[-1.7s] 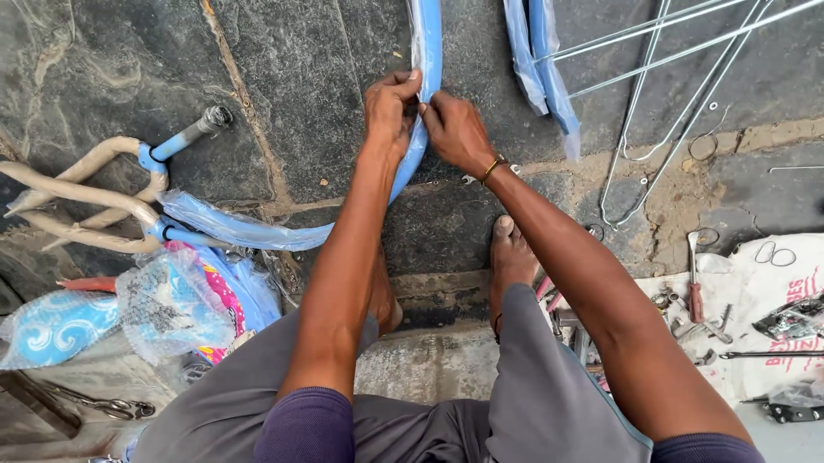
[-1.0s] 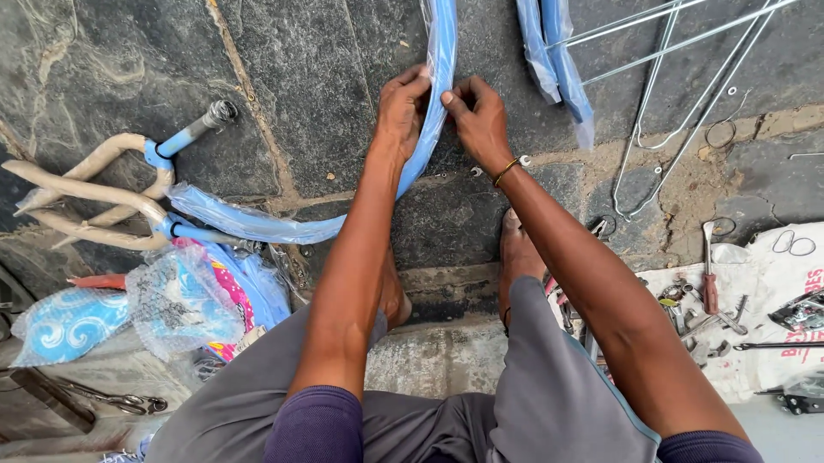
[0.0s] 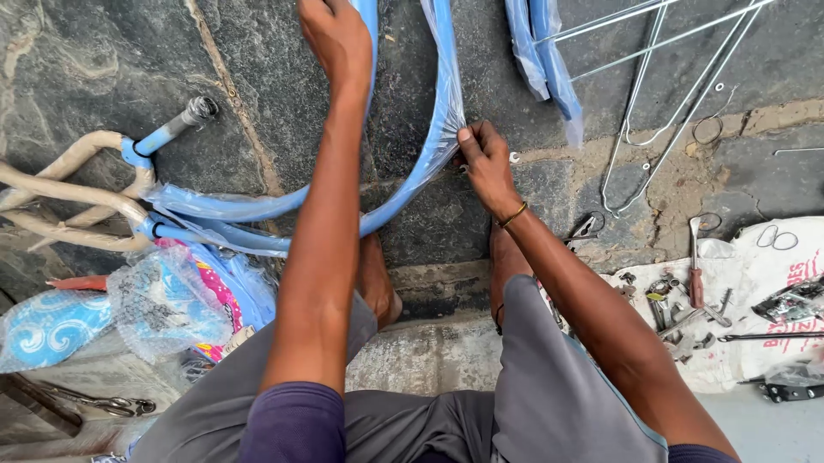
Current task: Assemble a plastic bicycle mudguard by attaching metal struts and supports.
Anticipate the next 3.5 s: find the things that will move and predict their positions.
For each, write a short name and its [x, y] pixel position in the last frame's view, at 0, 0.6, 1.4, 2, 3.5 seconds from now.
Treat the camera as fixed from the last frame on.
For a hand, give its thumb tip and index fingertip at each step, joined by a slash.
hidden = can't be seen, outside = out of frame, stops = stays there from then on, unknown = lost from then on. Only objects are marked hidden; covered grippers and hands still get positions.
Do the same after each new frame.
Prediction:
blue mudguard in clear plastic wrap: [440, 141] [439, 69] outside outside [321, 447]
blue curved mudguard with sticker: [366, 90] [259, 244] stops
left hand: outside [409, 263]/[350, 199] outside outside [348, 416]/[375, 381]
right hand: [461, 128]/[460, 141] [503, 220]/[476, 212] outside outside outside

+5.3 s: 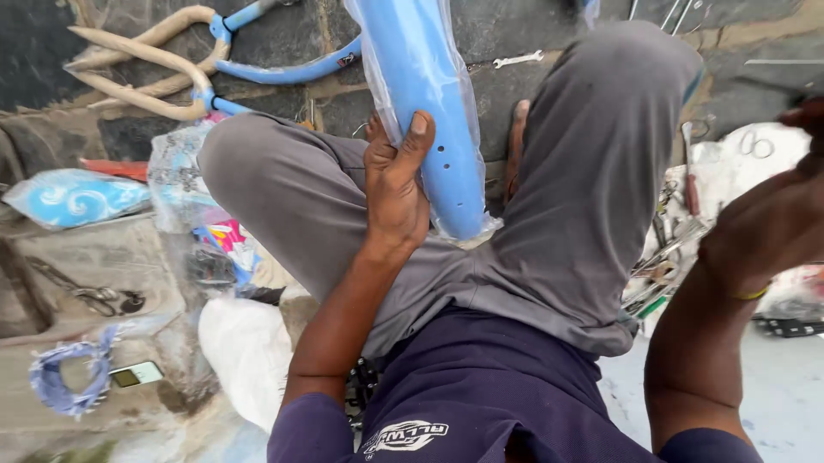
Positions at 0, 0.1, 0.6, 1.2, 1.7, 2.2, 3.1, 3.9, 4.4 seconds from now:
blue mudguard in clear plastic wrap: [415, 77] [416, 75] [387, 98] [401, 99] [404, 103] [422, 99] [537, 47] outside outside
thin dark metal punch: hidden hidden [428, 226] [417, 227] [415, 200] [434, 209] outside [692, 233] [692, 233]
left hand: [420, 120]/[424, 100] [412, 124]/[424, 104] [378, 161]/[400, 142] [393, 156]/[418, 161] [409, 153]/[425, 164] [419, 157]/[437, 165] [539, 151]/[525, 146] [464, 145]/[452, 138] [629, 64]/[633, 45]

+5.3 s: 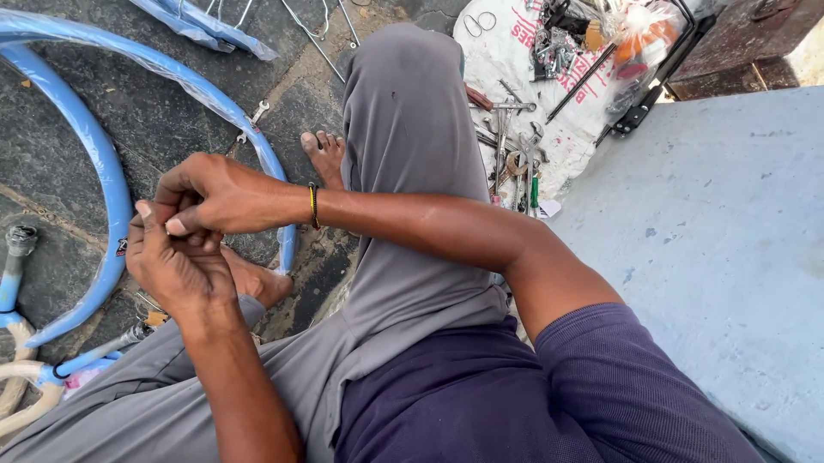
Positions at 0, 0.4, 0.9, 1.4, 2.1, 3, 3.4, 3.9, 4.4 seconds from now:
blue mudguard in clear plastic wrap: [193, 84] [193, 84] [190, 77] [78, 34] outside [93, 285] [63, 300] [116, 278] [117, 266]
small silver bolt: [165, 221] hidden hidden hidden hidden hidden hidden [151, 406] [136, 430]
left hand: [140, 205]/[168, 206] [139, 206]/[172, 207] [301, 242]/[281, 222] [320, 228]/[306, 215] [191, 328]/[113, 304] [135, 403]/[105, 377] [114, 425]/[68, 405] [168, 398]/[111, 381] [166, 403]/[102, 397]
right hand: [177, 217]/[173, 210] [176, 176]/[177, 186] [165, 127]/[163, 116] [166, 103]/[165, 100] [189, 186]/[203, 185] [187, 426]/[179, 430] [269, 141]/[268, 133] [158, 411]/[143, 397] [145, 433]/[139, 429]

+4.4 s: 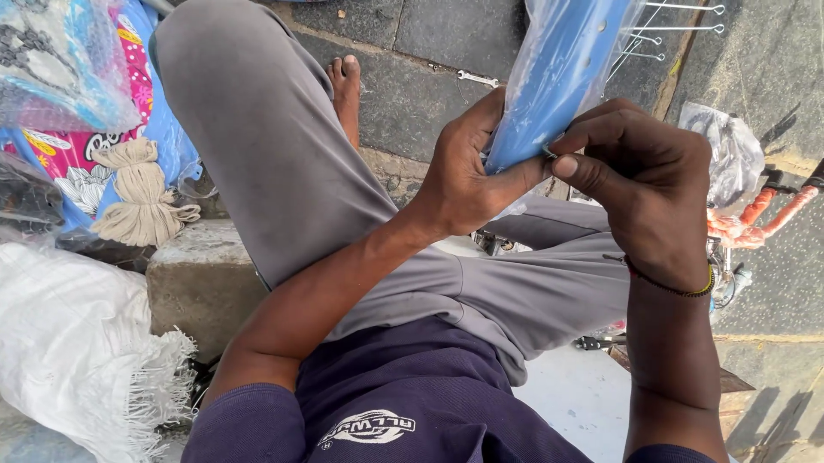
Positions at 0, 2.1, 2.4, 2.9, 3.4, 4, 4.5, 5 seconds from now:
blue mudguard in clear plastic wrap: [563, 64] [500, 66] [507, 61] outside outside outside outside [605, 104]
U-shaped metal wire strut: [615, 59] [615, 59] [615, 59] [615, 59] [615, 59] [607, 49] [651, 76] outside
small silver bolt: [550, 153] [482, 116] [482, 120] [452, 19] [447, 64] hidden hidden hidden
left hand: [546, 163]/[552, 108] [493, 128]/[484, 116] [491, 129]/[479, 113] [464, 46]/[460, 33] [453, 80]/[456, 80] [458, 87]/[458, 91] [479, 67]/[484, 63] [541, 167]/[551, 146]

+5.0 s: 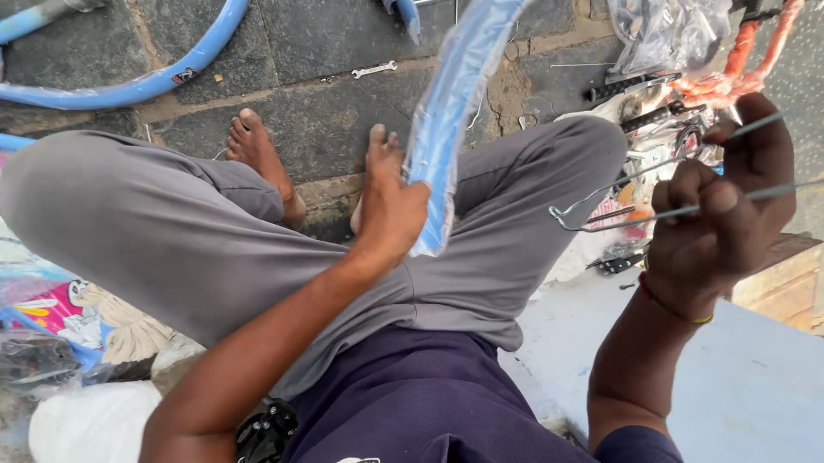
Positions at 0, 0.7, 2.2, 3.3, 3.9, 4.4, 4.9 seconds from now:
blue mudguard in clear plastic wrap: [461, 84] [582, 175] [585, 176] [576, 186] stops
U-shaped metal wire strut: [702, 180] [650, 310] [609, 390] [607, 383] [603, 379] [610, 372] [609, 369]
small silver bolt: hidden [514, 246] [477, 266] stops
left hand: [419, 182]/[424, 153] [506, 254]/[503, 240] [484, 269]/[485, 263] [482, 269]/[485, 263] [482, 271]/[486, 267] stops
right hand: [717, 186]/[726, 108] [583, 276]/[642, 262] [527, 269]/[524, 258] [495, 274]/[490, 254] [501, 274]/[487, 250] [502, 284]/[485, 255] [501, 280]/[484, 257]

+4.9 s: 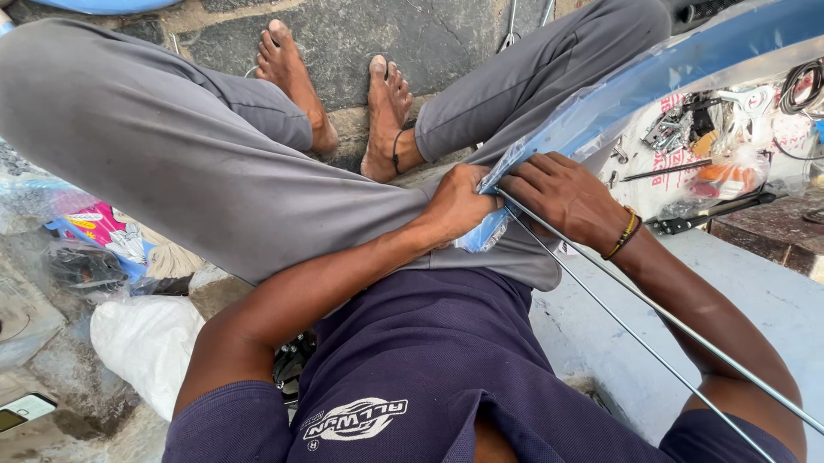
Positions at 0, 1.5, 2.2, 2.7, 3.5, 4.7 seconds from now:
blue mudguard in clear plastic wrap: [631, 87] [379, 28] [330, 36] [382, 8] [422, 11] [392, 126]
U-shaped metal wire strut: [637, 315] [379, 197] [377, 61] [395, 22] outside [436, 61]
small silver bolt: [496, 189] hidden hidden hidden [414, 124] hidden
left hand: [502, 201]/[504, 195] [384, 207]/[384, 175] [428, 242]/[434, 219] [425, 212]/[426, 203] outside/[355, 35] [439, 236]/[434, 210]
right hand: [524, 208]/[507, 180] [432, 179]/[359, 166] [398, 51]/[345, 124] [417, 28]/[366, 74] outside [486, 15]/[377, 47]

